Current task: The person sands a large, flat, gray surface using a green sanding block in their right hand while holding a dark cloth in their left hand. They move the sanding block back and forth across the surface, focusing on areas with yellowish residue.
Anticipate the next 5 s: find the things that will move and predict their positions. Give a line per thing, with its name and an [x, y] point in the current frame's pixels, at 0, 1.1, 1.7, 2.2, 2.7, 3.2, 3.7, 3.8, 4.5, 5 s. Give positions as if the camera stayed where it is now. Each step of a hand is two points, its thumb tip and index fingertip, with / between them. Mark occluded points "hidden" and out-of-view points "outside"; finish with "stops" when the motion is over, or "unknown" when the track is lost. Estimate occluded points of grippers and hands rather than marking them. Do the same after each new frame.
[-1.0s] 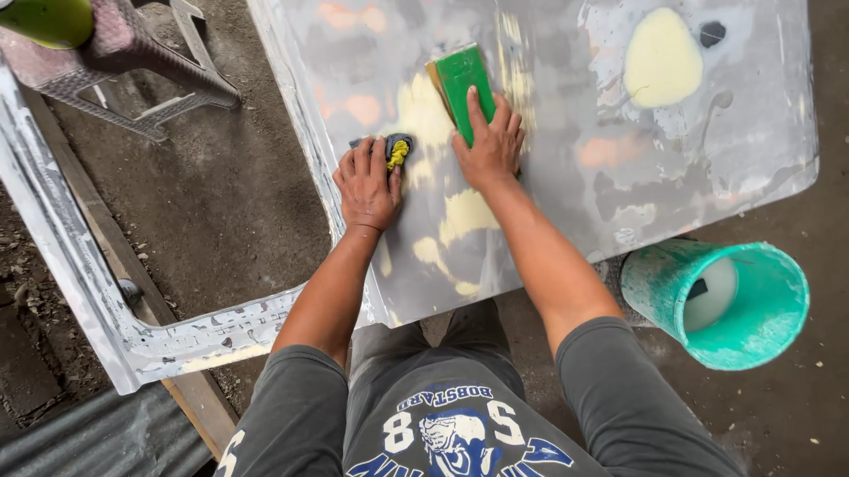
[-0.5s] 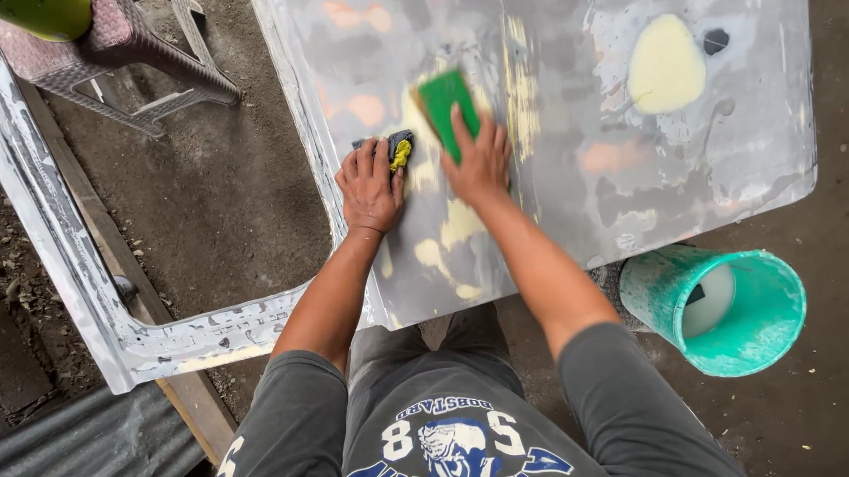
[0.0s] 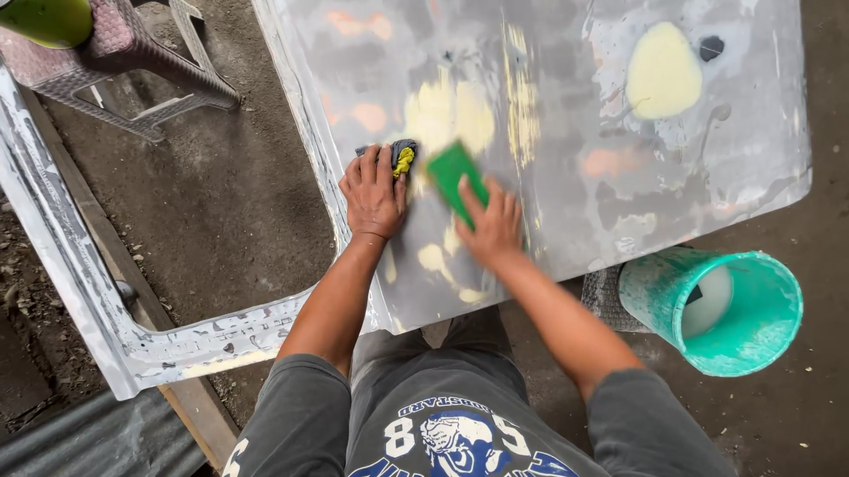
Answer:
green sanding block: [462, 187] [452, 236] [447, 233] [450, 212] [479, 156] [481, 117] [481, 165] [482, 117] [484, 120] [477, 122]
dark gray and yellow cloth: [397, 159] [396, 159] [395, 160] [389, 180] [389, 192] [391, 203] stops
left hand: [401, 180]/[386, 146] [401, 180]/[385, 147] [400, 179]/[385, 148] [392, 200]/[376, 170] [392, 212]/[377, 183] [394, 224]/[381, 195] stops
right hand: [460, 224]/[463, 179] [452, 258]/[453, 218] [447, 257]/[447, 217] [447, 246]/[453, 204] [466, 190]/[484, 146] [467, 155]/[482, 110] [471, 199]/[483, 152] [467, 158]/[483, 109] [474, 159]/[490, 112] [466, 157]/[482, 109]

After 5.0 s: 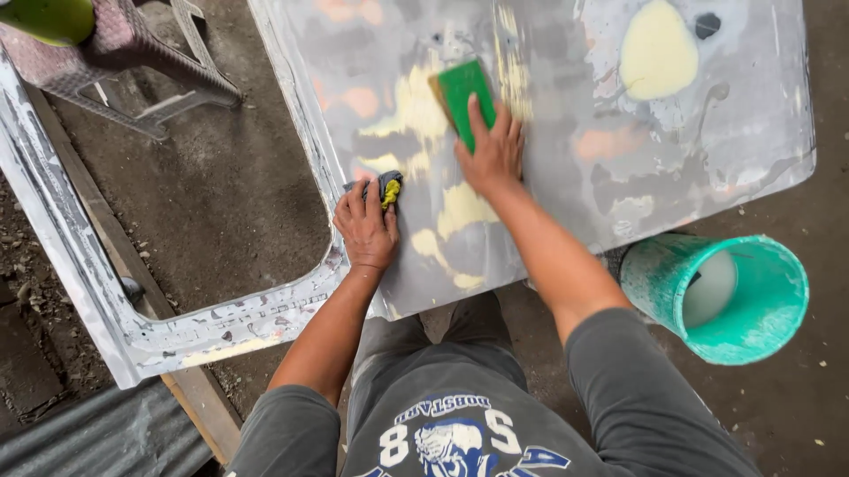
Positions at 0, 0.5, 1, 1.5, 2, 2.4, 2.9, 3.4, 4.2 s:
green sanding block: [470, 107] [455, 187] [444, 218] [448, 157] [454, 108] [449, 198] [453, 194] [444, 183] [400, 153]
dark gray and yellow cloth: [386, 191] [388, 189] [386, 196] [387, 192] [388, 193] [409, 221] [538, 208] [520, 151] [431, 78]
left hand: [390, 211]/[375, 180] [391, 210]/[375, 181] [391, 213]/[377, 182] [392, 211]/[376, 181] [391, 211]/[378, 181] [410, 239]/[398, 207] [523, 239]/[504, 197] [489, 207]/[440, 179] [427, 187]/[399, 149]
right hand: [460, 143]/[473, 94] [452, 219]/[458, 173] [443, 240]/[443, 196] [443, 194]/[451, 145] [440, 142]/[456, 93] [451, 218]/[473, 169] [533, 200]/[531, 188] [514, 185]/[527, 138] [441, 119]/[424, 79]

